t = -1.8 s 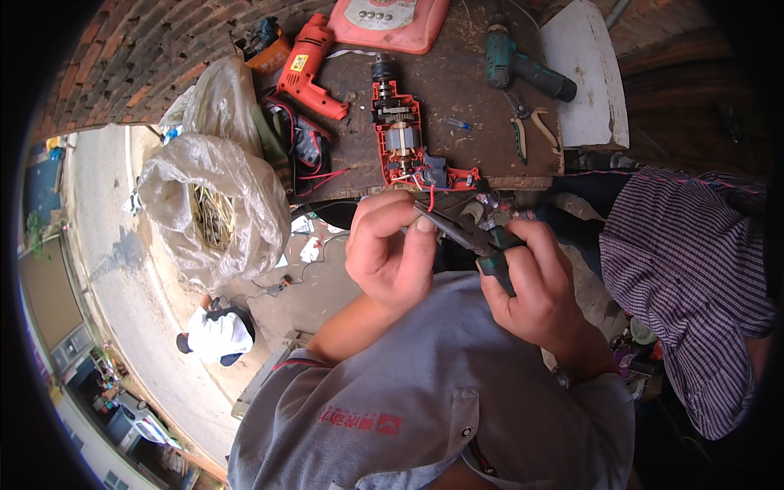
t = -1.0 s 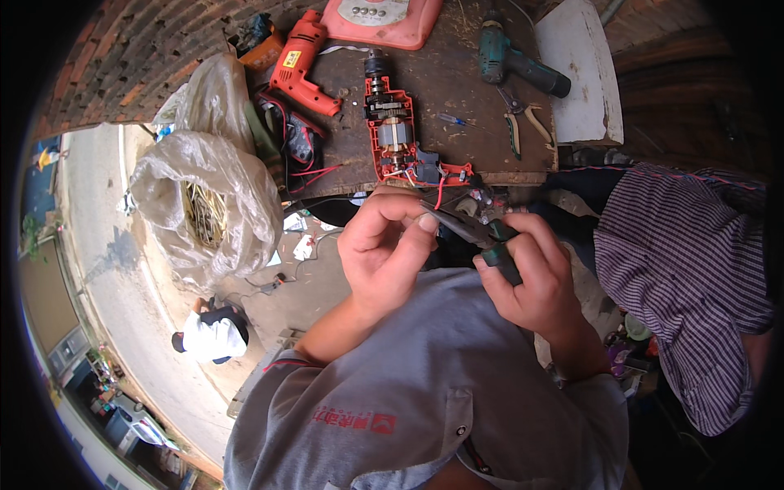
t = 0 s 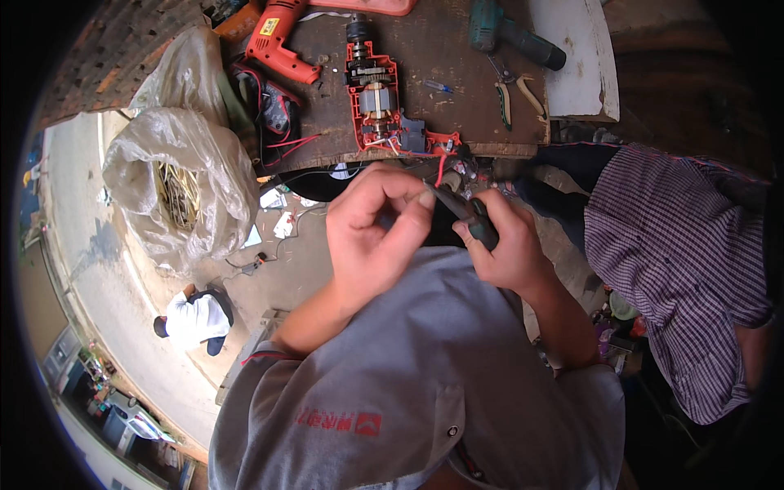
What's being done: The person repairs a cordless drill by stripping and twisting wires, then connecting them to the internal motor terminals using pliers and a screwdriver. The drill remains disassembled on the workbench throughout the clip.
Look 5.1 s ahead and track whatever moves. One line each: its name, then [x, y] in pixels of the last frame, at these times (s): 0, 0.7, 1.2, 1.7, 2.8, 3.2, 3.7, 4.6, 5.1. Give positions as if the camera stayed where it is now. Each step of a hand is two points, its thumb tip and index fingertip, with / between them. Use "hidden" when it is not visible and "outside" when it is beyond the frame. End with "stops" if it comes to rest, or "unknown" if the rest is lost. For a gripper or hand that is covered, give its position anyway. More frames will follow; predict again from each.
green-handled needle-nose pliers: [467, 212] [504, 76] stops
short red wire: [439, 175] [412, 159] [427, 171] [429, 198] hidden hidden hidden hidden hidden
left hand: [423, 197]/[421, 192] [401, 180]/[406, 183] [412, 197]/[419, 194] [422, 207]/[424, 209] [433, 156]/[396, 140] [438, 157]/[406, 138] [435, 156]/[408, 136] [418, 152]/[421, 140] [415, 154]/[422, 146]
right hand: [461, 226]/[471, 202] [506, 93]/[520, 74] [440, 167]/[426, 171] [435, 199]/[434, 203] [422, 136]/[421, 132] [434, 137]/[433, 134] [433, 136]/[432, 134] [442, 154]/[444, 147] [443, 158]/[445, 153]

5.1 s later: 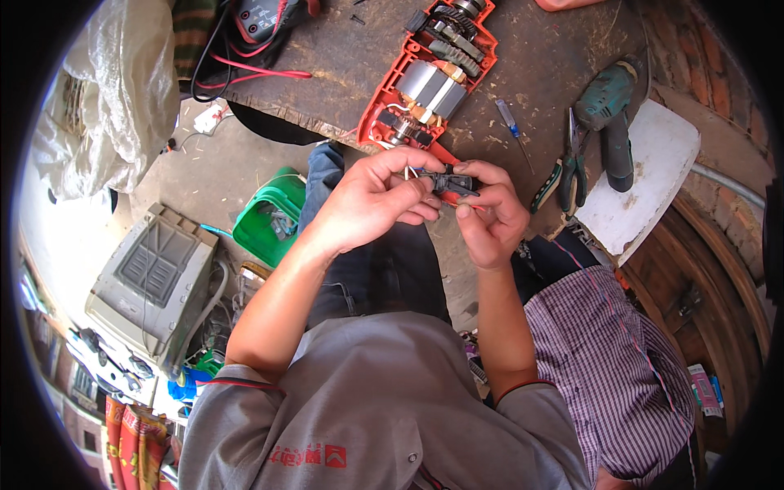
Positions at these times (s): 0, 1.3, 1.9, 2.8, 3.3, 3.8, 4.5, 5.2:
short red wire: hidden [543, 102] [543, 102] [543, 102] [543, 102] [543, 102] [537, 94] [453, 192]
small screwdriver with clear blue handle: [513, 129] [518, 138] [491, 133] [406, 112] [453, 69] [526, 153] [471, 141] hidden
black drill trigger switch: [451, 183] [454, 178] [454, 173] [458, 164] [460, 161] [451, 164] stops
left hand: [427, 181]/[440, 171] [438, 200]/[434, 154] [454, 188]/[435, 153] [456, 183]/[439, 149] [455, 180]/[439, 149] [453, 182]/[431, 144] [407, 193]/[421, 143] [399, 173]/[429, 158]
right hand: [456, 206]/[464, 203] [501, 147]/[497, 133] [477, 131]/[476, 124] [422, 113]/[429, 92] [460, 56]/[456, 52] [517, 142]/[529, 150] [523, 94]/[524, 107] [464, 185]/[460, 177]

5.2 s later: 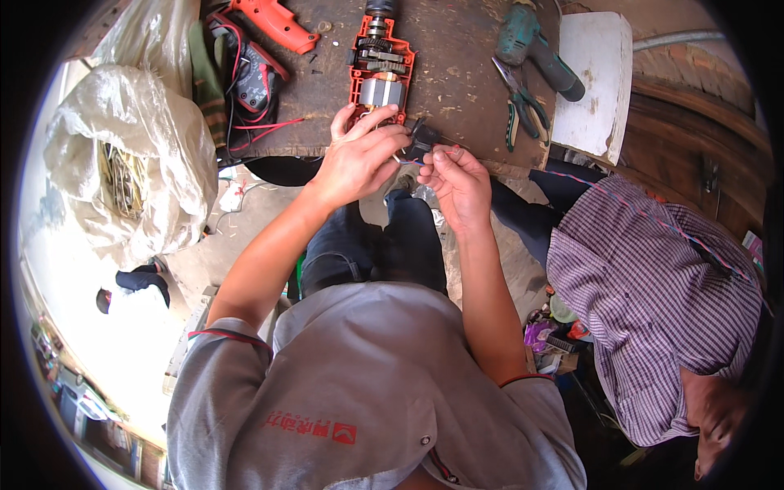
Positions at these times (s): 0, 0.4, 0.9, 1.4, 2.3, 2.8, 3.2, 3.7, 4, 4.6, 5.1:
short red wire: [425, 156] [418, 149] [414, 144] [413, 146] [413, 144] hidden hidden hidden [410, 144] [404, 141] [399, 137]
left hand: [391, 165]/[405, 144] [395, 163]/[407, 139] [396, 164]/[405, 136] [397, 163]/[406, 137] [398, 162]/[406, 136] [403, 161]/[410, 133] [403, 157]/[412, 129] [395, 156]/[414, 125] [398, 157]/[413, 124] [397, 158]/[412, 125] [393, 166]/[390, 134]
right hand: [441, 153]/[435, 149] [433, 153]/[430, 147] [420, 149]/[421, 144] [418, 153]/[421, 149] [422, 152]/[426, 147] [424, 150]/[427, 145] [424, 148]/[427, 142] [421, 149]/[422, 142] [426, 149]/[427, 141] [423, 147]/[424, 140] [404, 143]/[411, 127]

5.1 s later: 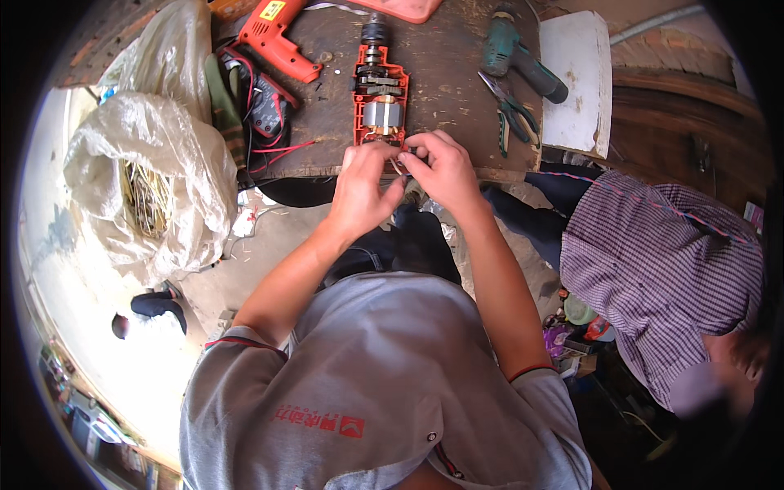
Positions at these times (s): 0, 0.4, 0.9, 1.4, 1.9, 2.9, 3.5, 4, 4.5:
left hand: [398, 179]/[394, 150] [410, 161]/[408, 135] [408, 157]/[406, 131] [400, 174]/[401, 155] [401, 156]/[404, 146] [401, 158]/[403, 144] [394, 151]/[399, 147] [394, 151]/[397, 146] [390, 144]/[387, 145]
right hand: [407, 158]/[412, 143] [418, 155]/[417, 152] [427, 160]/[428, 150] [422, 161]/[425, 157] [417, 161]/[420, 158] [413, 154]/[415, 149] [402, 153]/[402, 147] stops

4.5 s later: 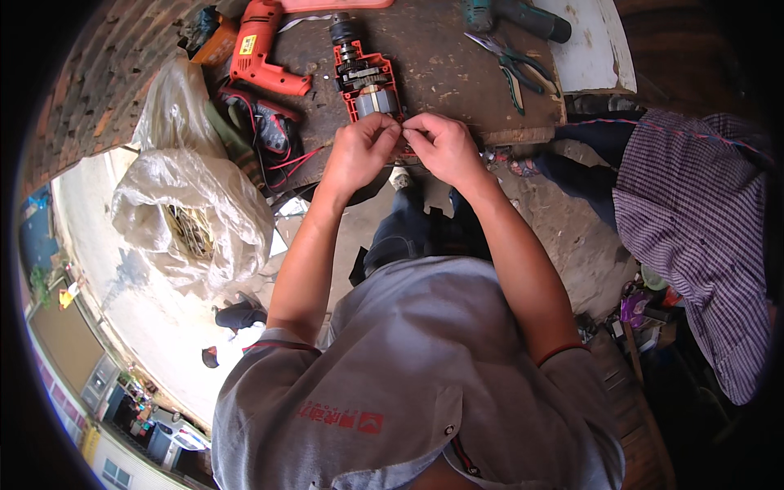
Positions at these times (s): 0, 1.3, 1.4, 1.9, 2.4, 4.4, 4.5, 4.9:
green-handled needle-nose pliers: [507, 56] [507, 56] [507, 56] [505, 58] [473, 63] stops
wire stripper with beige and green handles: [513, 83] [513, 83] [513, 83] [510, 72] [507, 61] [443, 151] stops
left hand: [395, 131]/[395, 132] [402, 144]/[399, 131] [396, 141]/[396, 130] [411, 135]/[413, 130] [414, 130]/[419, 130] [414, 139]/[426, 144] stops
right hand: [409, 133]/[407, 128] [485, 98]/[486, 93] [477, 104]/[478, 101] [511, 79]/[535, 58] [496, 77]/[518, 62] [460, 178]/[468, 141] stops

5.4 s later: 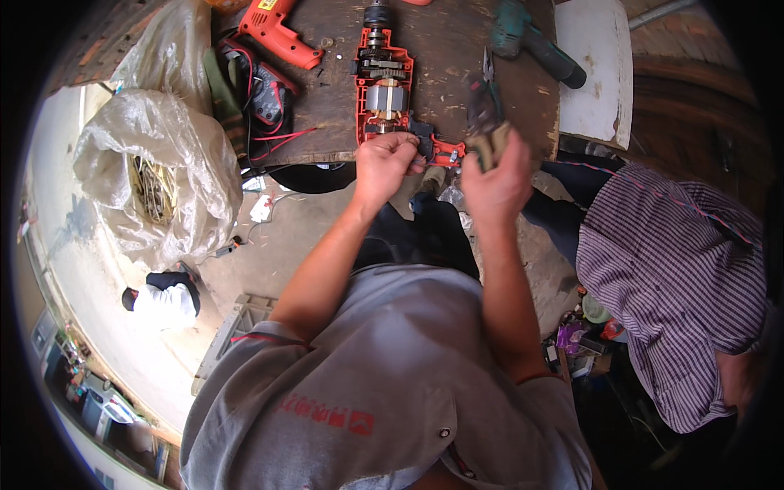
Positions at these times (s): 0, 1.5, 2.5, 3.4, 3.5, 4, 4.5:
wire stripper with beige and green handles: [484, 120] [530, 108] stops
left hand: [411, 141]/[420, 144] [385, 134]/[389, 132] [396, 140]/[396, 139] [393, 135]/[394, 140] [393, 134]/[394, 141] [389, 138]/[389, 144] [391, 149]/[389, 141]
right hand: [469, 152]/[504, 126] [403, 140]/[401, 135] [401, 140]/[396, 137] [405, 135]/[403, 129] [407, 138]/[405, 132] [407, 150]/[407, 141] [407, 147]/[407, 140]

